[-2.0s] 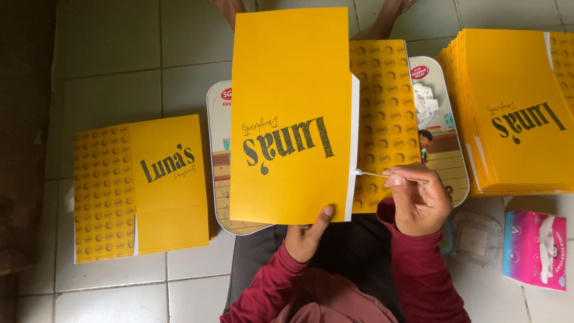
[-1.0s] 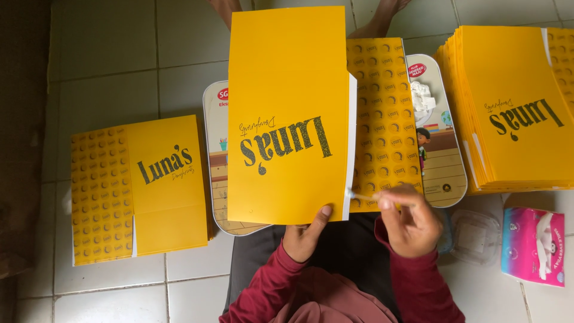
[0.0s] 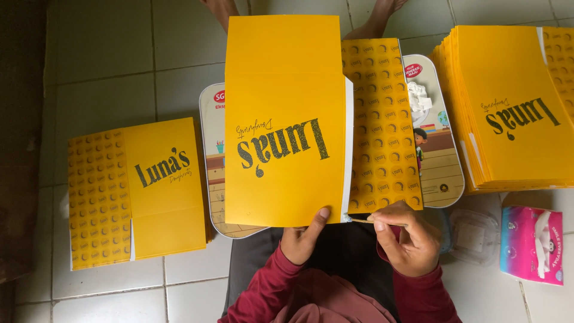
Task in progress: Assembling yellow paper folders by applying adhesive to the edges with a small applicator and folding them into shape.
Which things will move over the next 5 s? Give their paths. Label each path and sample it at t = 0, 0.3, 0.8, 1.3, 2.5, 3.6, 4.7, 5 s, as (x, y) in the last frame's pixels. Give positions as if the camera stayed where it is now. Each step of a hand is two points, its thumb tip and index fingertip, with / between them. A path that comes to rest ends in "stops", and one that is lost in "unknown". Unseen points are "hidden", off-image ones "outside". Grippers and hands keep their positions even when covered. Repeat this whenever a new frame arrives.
glue applicator stick: (365, 221) (367, 184) (367, 203) (375, 146) (372, 179) (473, 222) (449, 216) (423, 221)
left hand: (324, 214)/(329, 212) (324, 214)/(329, 211) (325, 215)/(328, 214) (324, 216)/(329, 213) (324, 217)/(329, 213) (302, 210)/(306, 195) stops
right hand: (375, 221)/(377, 217) (377, 184)/(383, 180) (373, 201)/(378, 197) (385, 144)/(388, 139) (378, 182)/(381, 176) (504, 229)/(515, 224) (464, 220)/(465, 217) (432, 222)/(432, 219)

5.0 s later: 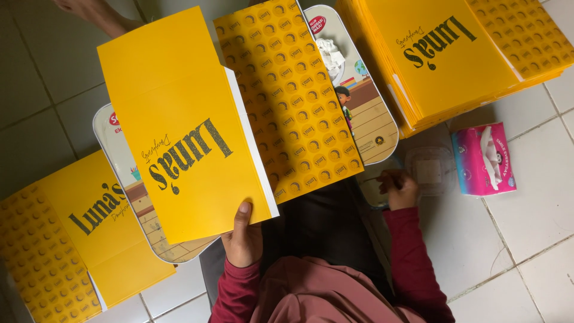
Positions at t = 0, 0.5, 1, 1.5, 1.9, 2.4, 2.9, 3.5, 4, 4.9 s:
glue applicator stick: (377, 179) (393, 179) (352, 154) (307, 110) (304, 105) (309, 112) (310, 105) (306, 74) (323, 144) (316, 141)
left hand: (244, 210)/(241, 197) (248, 212)/(243, 197) (275, 221)/(276, 211) (277, 228)/(276, 215) stops
right hand: (385, 177)/(384, 174) (410, 175)/(410, 170) (368, 154)/(370, 149) (316, 109)/(320, 103) (314, 103)/(320, 97) (318, 109)/(323, 105) (320, 103)/(327, 98) (314, 70)/(319, 64) (330, 143)/(334, 135) (322, 138)/(329, 132)

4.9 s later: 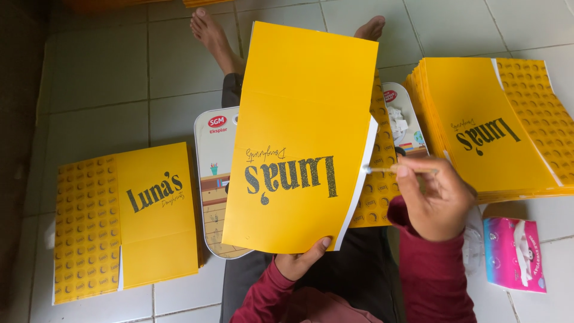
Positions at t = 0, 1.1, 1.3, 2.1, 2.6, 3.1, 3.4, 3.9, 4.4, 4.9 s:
yellow Luna's paper folder: (315, 143) (315, 146) (316, 146) (308, 148) (310, 148) (306, 150) (305, 150) (303, 153) (306, 152) (307, 147)
glue applicator stick: (395, 170) (399, 142) (414, 116) (427, 152) (374, 235) (355, 233) (346, 232) (357, 228) (349, 235) (475, 227)
left hand: (326, 245)/(326, 235) (326, 246)/(327, 236) (327, 248)/(326, 235) (312, 232)/(311, 216) (319, 221)/(313, 206) (312, 204)/(308, 194) (311, 204)/(307, 194) (312, 205)/(307, 195) (314, 204)/(310, 194) (313, 210)/(310, 202)
right hand: (400, 170)/(409, 166) (410, 142)/(416, 141) (423, 117)/(430, 112) (464, 159)/(472, 157) (394, 245)/(403, 247) (367, 243)/(376, 247) (356, 243)/(361, 245) (366, 241)/(374, 245) (358, 247)/(365, 250) (510, 253)/(515, 256)

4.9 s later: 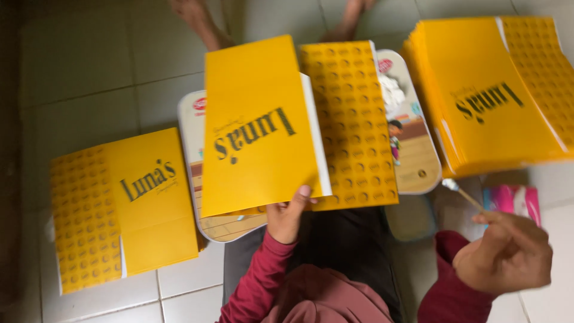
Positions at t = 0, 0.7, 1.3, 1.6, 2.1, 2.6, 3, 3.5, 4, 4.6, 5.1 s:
yellow Luna's paper folder: (296, 127) (300, 127) (308, 124) (305, 123) (304, 119) (306, 119) (304, 119) (303, 118) (300, 120) (295, 123) (294, 122)
glue applicator stick: (469, 198) (452, 222) (442, 229) (437, 233) stops
left hand: (305, 190)/(302, 183) (295, 194)/(287, 180) (299, 195)/(295, 179) (293, 201)/(290, 182) (296, 200)/(291, 184) (303, 200)/(298, 184) (304, 200)/(301, 187) (303, 200)/(302, 188) (303, 200)/(300, 187) (309, 198)/(295, 181) (309, 196)/(293, 178)
right hand: (504, 222)/(509, 225) (456, 234)/(459, 226) (380, 238)/(377, 226) (353, 216)/(348, 205) (374, 207)/(375, 185) (363, 205)/(373, 179) (359, 203)/(370, 177) (355, 201)/(367, 173) (352, 200)/(363, 175) (314, 195)/(311, 196) (316, 189)/(311, 194)

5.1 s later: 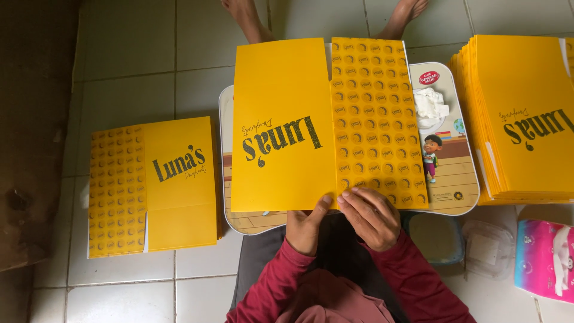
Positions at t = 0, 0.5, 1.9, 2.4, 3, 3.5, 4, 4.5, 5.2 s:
left hand: (332, 201)/(318, 180) (333, 198)/(322, 180) (335, 136)/(335, 113) (337, 136)/(338, 111) (342, 141)/(342, 112) (343, 144)/(341, 113) (344, 145)/(340, 113) (343, 140)/(341, 113) (344, 140)/(340, 112)
right hand: (342, 196)/(337, 200) (346, 190)/(342, 198) (342, 194)/(337, 197) (342, 197)/(336, 196) (345, 202)/(337, 198) (352, 203)/(346, 200) (352, 202)/(347, 200) (346, 204)/(347, 196) (351, 202)/(348, 198)

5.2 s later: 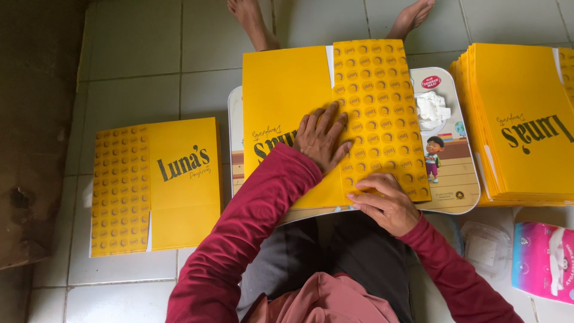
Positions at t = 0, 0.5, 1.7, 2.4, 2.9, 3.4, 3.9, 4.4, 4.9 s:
crumpled white tissue: (432, 109) (432, 109) (432, 109) (432, 109) (432, 109) (451, 95) (365, 188) (348, 186) (342, 155)
left hand: (349, 142)/(345, 115) (348, 141)/(344, 115) (358, 158)/(344, 115) (359, 175)/(342, 112) (358, 178)/(342, 113) (354, 177)/(340, 112) (356, 175)/(340, 113) (350, 145)/(343, 114) (340, 134)/(341, 115)
right hand: (356, 203)/(353, 199) (359, 201)/(353, 198) (365, 200)/(356, 200) (366, 200)/(355, 198) (372, 208)/(357, 202) (455, 99)/(459, 92) (356, 206)/(346, 197) (347, 201)/(333, 191) (344, 160)/(331, 154)

